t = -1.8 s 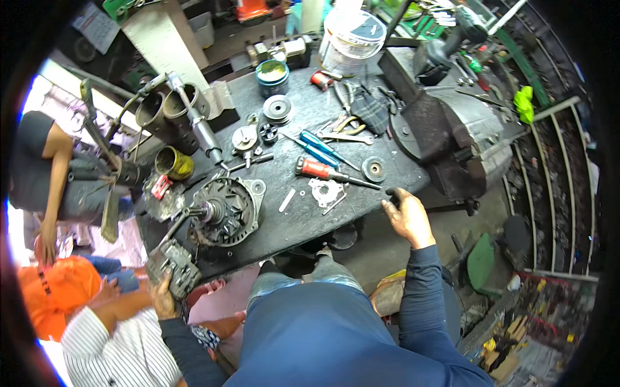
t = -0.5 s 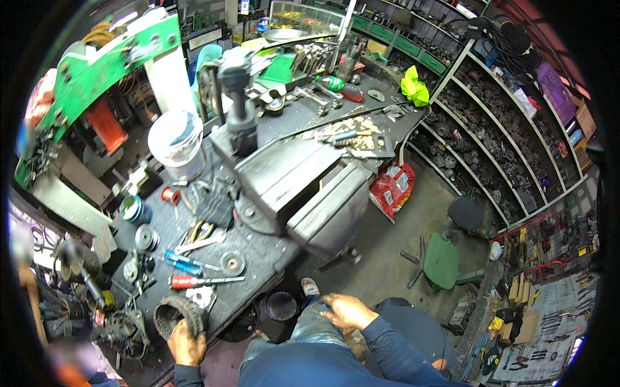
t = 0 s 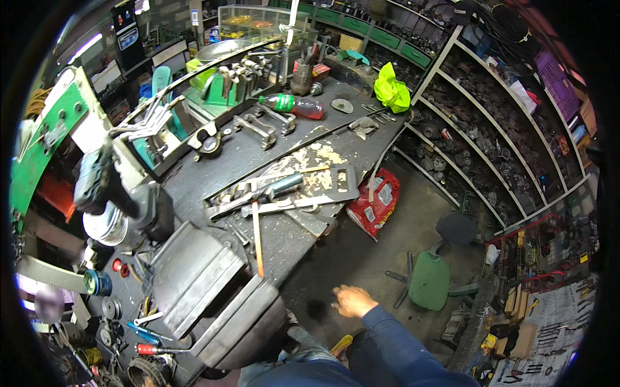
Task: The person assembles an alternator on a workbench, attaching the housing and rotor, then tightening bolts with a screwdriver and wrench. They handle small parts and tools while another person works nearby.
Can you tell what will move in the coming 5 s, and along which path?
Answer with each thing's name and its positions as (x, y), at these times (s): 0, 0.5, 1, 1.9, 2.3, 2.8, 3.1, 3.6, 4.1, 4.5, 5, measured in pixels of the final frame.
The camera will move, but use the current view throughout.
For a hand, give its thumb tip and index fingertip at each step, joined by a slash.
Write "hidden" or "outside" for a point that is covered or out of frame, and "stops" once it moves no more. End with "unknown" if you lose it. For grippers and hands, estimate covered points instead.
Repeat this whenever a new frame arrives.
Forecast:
alternator rear housing with stator: (148, 372) (151, 377) (152, 377) (146, 378) (165, 359) outside outside outside outside outside outside
left hand: (170, 386)/(148, 375) (172, 386)/(145, 386) outside outside (165, 374)/(166, 370) outside outside outside outside outside outside
right hand: (333, 306)/(336, 294) (305, 275)/(306, 264) (241, 217)/(241, 214) (265, 239)/(260, 184) (176, 365)/(179, 361) (172, 372)/(168, 370) outside outside outside outside outside

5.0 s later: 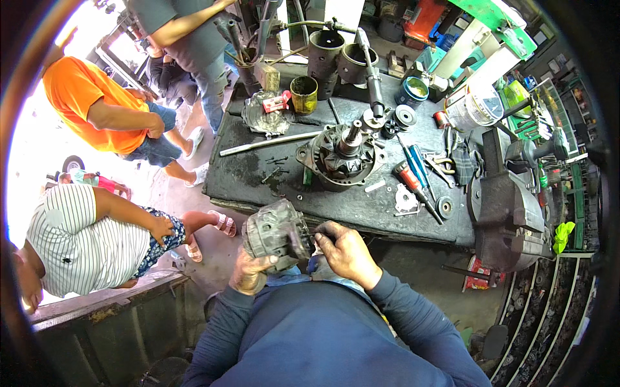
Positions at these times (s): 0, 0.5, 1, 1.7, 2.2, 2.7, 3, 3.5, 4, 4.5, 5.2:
alternator rear housing with stator: (278, 235) (259, 202) (299, 218) (377, 214) (373, 218) (375, 219) (382, 220) (395, 216) (378, 212) (381, 206) (381, 206)
left hand: (273, 258)/(272, 223) (255, 225)/(262, 204) (285, 231)/(304, 209) (371, 240)/(379, 232) (368, 245)/(376, 233) (371, 244)/(383, 232) (376, 243)/(385, 233) (372, 242)/(371, 222) (331, 239)/(326, 219) (354, 57)/(348, 44) outside
right hand: (317, 238)/(317, 235) (292, 212)/(293, 215) (326, 234)/(328, 233) (394, 231)/(391, 230) (390, 233)/(387, 231) (390, 239)/(387, 233) (393, 243)/(390, 234) (403, 237)/(401, 230) (393, 230)/(392, 228) stops

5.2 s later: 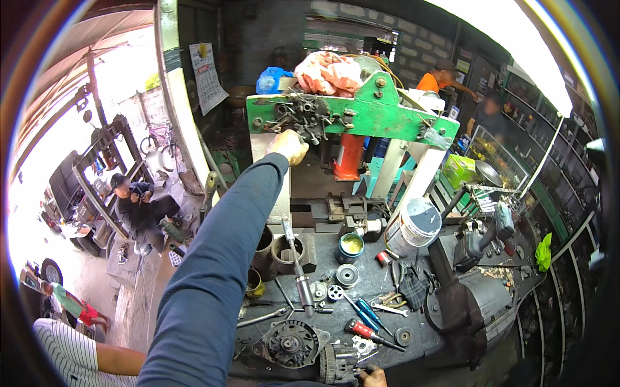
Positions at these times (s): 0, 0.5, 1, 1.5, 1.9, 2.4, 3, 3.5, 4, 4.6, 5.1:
left hand: (304, 146)/(299, 145) (314, 147)/(309, 146) (270, 136)/(263, 137) (299, 140)/(294, 138) (322, 135)/(317, 134) (309, 132)/(305, 131) (297, 136)/(288, 127) (336, 164)/(333, 154) (206, 307)/(207, 289) (233, 363)/(231, 361) (238, 323)/(227, 303)

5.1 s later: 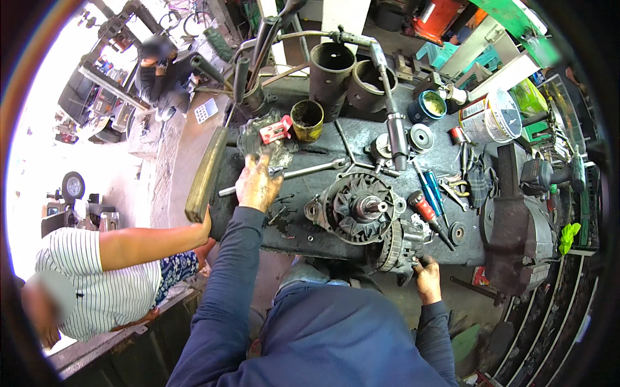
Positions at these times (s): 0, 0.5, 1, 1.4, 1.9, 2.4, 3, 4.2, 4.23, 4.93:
alternator rear housing with stator: (399, 248) (399, 248) (399, 248) (399, 248) (393, 245) (384, 241) (375, 226) (388, 245) (388, 245) (396, 244)
clear plastic parts bag with red label: (268, 139) (256, 121) (265, 135) (276, 142) stops
left hand: (278, 176)/(267, 149) (255, 127)/(255, 116) (274, 161)/(265, 137) (269, 177)/(263, 160) (351, 252)/(357, 240) (356, 235)/(362, 222) (351, 214)/(372, 203) (366, 247)/(385, 236) (366, 248)/(386, 236) (380, 255)/(395, 247)
right hand: (413, 261)/(413, 263) (410, 262)/(410, 266) (411, 263)/(411, 269) (407, 261)/(410, 259) (400, 254)/(397, 252) (397, 254)/(395, 250) (392, 240)/(392, 234) (398, 249)/(400, 243) stops

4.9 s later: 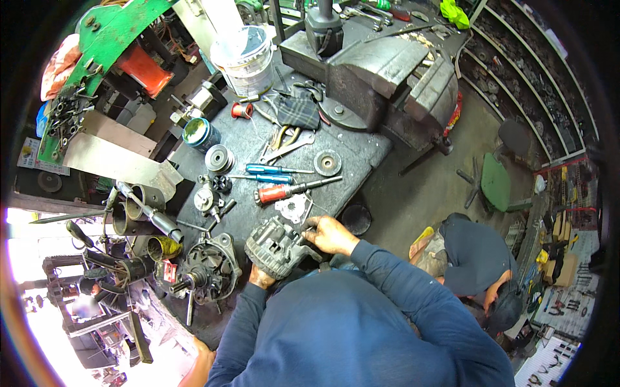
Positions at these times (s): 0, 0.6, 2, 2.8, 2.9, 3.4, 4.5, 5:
left hand: (295, 255)/(295, 238) (296, 254)/(294, 240) (296, 256)/(294, 237) (292, 251)/(288, 234) (292, 251)/(287, 234) (292, 253)/(286, 238) (295, 257)/(296, 240) (289, 265)/(287, 252)
right hand: (304, 236)/(305, 226) (304, 238)/(305, 235) (312, 237)/(309, 246) (296, 241)/(303, 244) (293, 241)/(303, 244) (299, 238)/(298, 229) (307, 238)/(306, 233) (330, 220)/(330, 220)

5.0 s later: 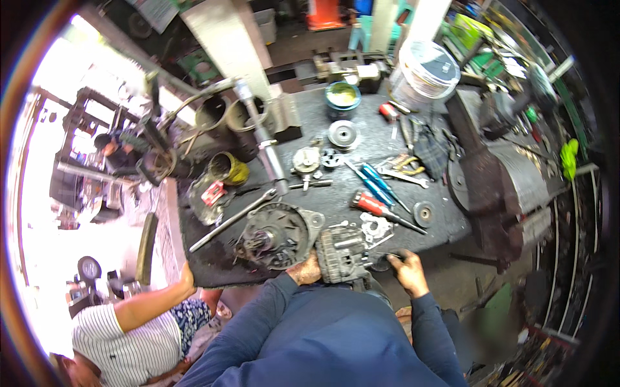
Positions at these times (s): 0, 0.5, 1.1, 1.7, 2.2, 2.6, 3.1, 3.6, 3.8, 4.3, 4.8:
left hand: (332, 268)/(338, 256) (319, 291)/(319, 281) (238, 261)/(230, 254) (237, 245)/(233, 237) (232, 249)/(229, 244) (311, 269)/(313, 261) (319, 243)/(332, 236) (337, 255)/(347, 240) (341, 260)/(351, 244) (337, 250)/(350, 239) (345, 261)/(350, 245)
right hand: (390, 256)/(388, 256) (402, 247)/(398, 246) (410, 259)/(406, 257) (408, 263)/(405, 261) (409, 268)/(406, 265) (396, 261)/(393, 259) (366, 260)/(362, 256) stops

